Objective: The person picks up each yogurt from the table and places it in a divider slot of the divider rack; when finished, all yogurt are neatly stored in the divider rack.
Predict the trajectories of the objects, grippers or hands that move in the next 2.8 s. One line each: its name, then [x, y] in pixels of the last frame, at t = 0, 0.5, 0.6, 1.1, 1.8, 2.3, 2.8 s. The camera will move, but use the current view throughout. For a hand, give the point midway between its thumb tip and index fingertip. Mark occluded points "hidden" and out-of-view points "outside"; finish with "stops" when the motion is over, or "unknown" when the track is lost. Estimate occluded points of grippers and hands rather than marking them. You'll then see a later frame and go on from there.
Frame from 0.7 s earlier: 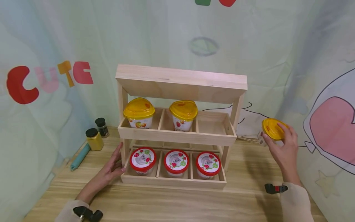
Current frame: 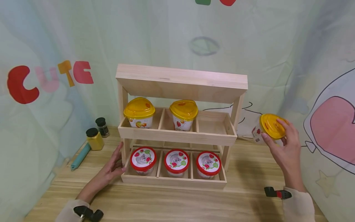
yogurt cup with yellow lid: [270, 129] [268, 125] [267, 124] [261, 120] [233, 115] [220, 117] [217, 117]
right hand: [262, 126] [260, 124] [260, 124] [256, 121] [227, 116] [212, 117] [208, 115]

